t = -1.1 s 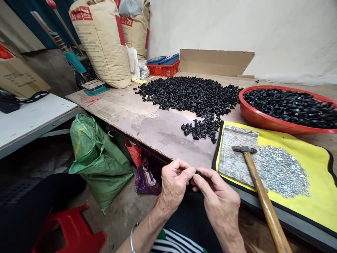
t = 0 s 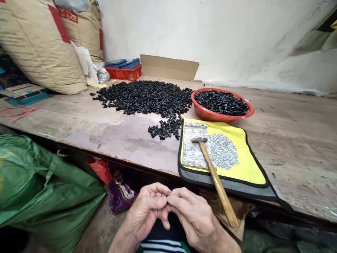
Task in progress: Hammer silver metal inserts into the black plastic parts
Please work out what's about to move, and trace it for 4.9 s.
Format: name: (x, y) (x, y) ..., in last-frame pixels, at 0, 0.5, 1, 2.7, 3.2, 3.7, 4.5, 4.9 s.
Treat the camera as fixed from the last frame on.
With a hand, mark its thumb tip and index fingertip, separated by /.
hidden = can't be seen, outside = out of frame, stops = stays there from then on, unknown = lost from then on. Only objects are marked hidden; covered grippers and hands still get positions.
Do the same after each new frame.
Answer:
small black plastic part: (167, 200) (173, 191) (174, 188) hidden hidden hidden (185, 178) (193, 175)
left hand: (169, 198)/(170, 193) (174, 191)/(171, 188) (176, 188)/(173, 186) (30, 208)/(39, 204) unknown
right hand: (177, 210)/(161, 208) (224, 145)/(222, 141) (220, 160)/(226, 143) unknown

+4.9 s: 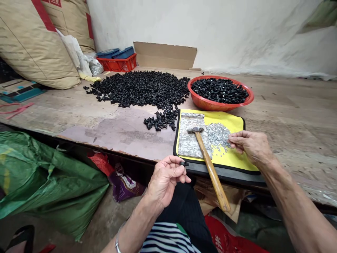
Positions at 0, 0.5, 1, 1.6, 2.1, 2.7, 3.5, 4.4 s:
wooden-handled hammer: (209, 165) (209, 165) (209, 165) (209, 165) (209, 165) (209, 165) (212, 168) (205, 157)
small black plastic part: (184, 164) (177, 173) (173, 173) (173, 177) (176, 176) (177, 172) (177, 142) (177, 141)
tiny silver metal insert: (229, 140) (179, 173) (175, 172) hidden hidden hidden hidden (178, 141)
left hand: (188, 166)/(181, 162) (180, 177)/(174, 172) (178, 177)/(171, 173) (178, 179)/(174, 177) (180, 179)/(176, 177) (181, 174)/(176, 173) (179, 142)/(174, 141) (178, 144)/(174, 142)
right hand: (225, 137)/(231, 140) (185, 172)/(185, 174) (178, 172)/(179, 171) (177, 175)/(178, 173) (179, 176)/(182, 175) (180, 170)/(181, 169) (203, 158)/(208, 160) (205, 162)/(204, 153)

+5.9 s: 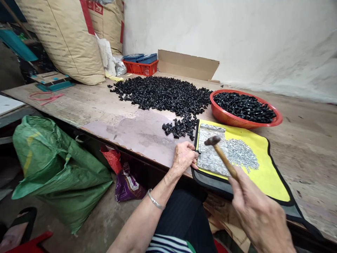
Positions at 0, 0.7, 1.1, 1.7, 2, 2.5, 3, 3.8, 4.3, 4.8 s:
wooden-handled hammer: (232, 171) (233, 171) (235, 174) (232, 182) (238, 179) stops
small black plastic part: (197, 152) (197, 152) (197, 152) (197, 165) (201, 171) (203, 179) hidden hidden hidden hidden
tiny silver metal insert: (200, 153) (199, 152) (199, 152) (202, 163) (204, 171) hidden hidden hidden hidden hidden
left hand: (197, 156)/(196, 150) (197, 156)/(194, 148) (197, 155)/(192, 148) (194, 166)/(189, 161) (199, 173)/(192, 164) (201, 183)/(195, 171) (187, 157)/(181, 152) (182, 156)/(178, 154) (166, 141)/(166, 138) (173, 138)/(177, 137)
right hand: (233, 183)/(231, 166) (228, 183)/(230, 167) (229, 175)/(230, 164) (229, 178)/(223, 175) (207, 169)/(201, 176) (205, 181)/(208, 192) (254, 105)/(247, 115) (256, 167)/(254, 170) (249, 169)/(251, 171) (247, 164)/(247, 165)

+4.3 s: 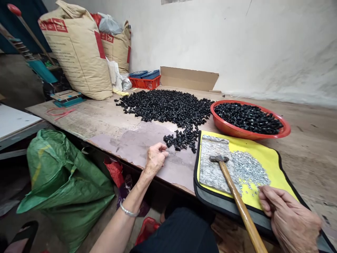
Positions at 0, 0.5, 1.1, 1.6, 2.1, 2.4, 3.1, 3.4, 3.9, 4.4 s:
small black plastic part: hidden (178, 148) (174, 157) (187, 174) (206, 198) (205, 197) (199, 201) (200, 202) (204, 201) (207, 199)
tiny silver metal insert: hidden hidden hidden (253, 170) (209, 196) (207, 195) hidden hidden hidden hidden
left hand: (168, 153)/(168, 150) (176, 150)/(180, 148) (175, 156)/(172, 159) (189, 176)/(186, 173) (212, 204)/(205, 197) (211, 203)/(204, 197) (204, 205)/(201, 201) (204, 208)/(202, 204) (206, 203)/(205, 199) (211, 204)/(208, 201)
right hand: (260, 187)/(263, 189) (257, 181)/(257, 182) (247, 171)/(247, 174) (255, 175)/(254, 174) (211, 198)/(211, 195) (209, 198)/(210, 192) (202, 202)/(202, 198) (202, 204)/(204, 204) (207, 202)/(211, 205) (210, 201)/(214, 206)

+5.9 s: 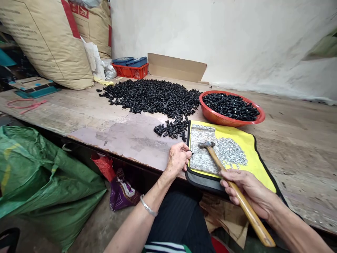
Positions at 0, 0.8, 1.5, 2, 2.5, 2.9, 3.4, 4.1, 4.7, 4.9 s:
wooden-handled hammer: (231, 183) (218, 176) (213, 176) (225, 176) (211, 177) (217, 176) (215, 176) (213, 189) stops
small black plastic part: (191, 153) (189, 153) (189, 153) (190, 153) (189, 154) (190, 153) (175, 169) (172, 182) (174, 193) (178, 196)
tiny silver metal insert: (193, 153) hidden hidden (192, 154) (192, 153) (192, 153) (177, 169) (175, 182) hidden hidden
left hand: (193, 153)/(189, 152) (190, 157)/(188, 154) (190, 156)/(188, 154) (190, 156)/(188, 154) (190, 156)/(188, 154) (190, 156)/(188, 153) (173, 173)/(170, 167) (171, 185)/(168, 181) (174, 196)/(172, 192) (178, 200)/(177, 195)
right hand: (219, 174)/(224, 177) (220, 181)/(218, 174) (223, 181)/(222, 169) (223, 181)/(223, 169) (219, 181)/(219, 171) (217, 180)/(216, 171) (218, 175)/(215, 169) (177, 186)/(174, 186) (178, 187)/(180, 202) (180, 194)/(184, 211)

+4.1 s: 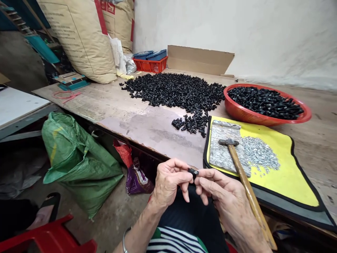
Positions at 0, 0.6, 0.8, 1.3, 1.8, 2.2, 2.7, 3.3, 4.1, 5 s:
small black plastic part: (193, 172) (195, 182) (198, 186) (284, 85) hidden hidden hidden hidden hidden hidden
small black plastic part: hidden hidden hidden hidden (199, 132) (202, 165) (219, 187) (208, 175) (204, 172) (199, 171)
left hand: (192, 174)/(189, 170) (195, 185)/(192, 181) (198, 190)/(196, 185) (203, 194)/(202, 190) (191, 155)/(190, 152) (196, 156)/(200, 160) (222, 189)/(221, 185) (210, 175)/(204, 170) (209, 174)/(201, 171) (203, 174)/(199, 172)
right hand: (199, 176)/(194, 176) (200, 177)/(200, 192) (200, 185)/(204, 201) (260, 106)/(256, 120) (202, 133)/(202, 136) (207, 169)/(210, 176) (221, 188)/(222, 195) (257, 154)/(253, 151) (256, 165)/(259, 163) (203, 171)/(204, 169)

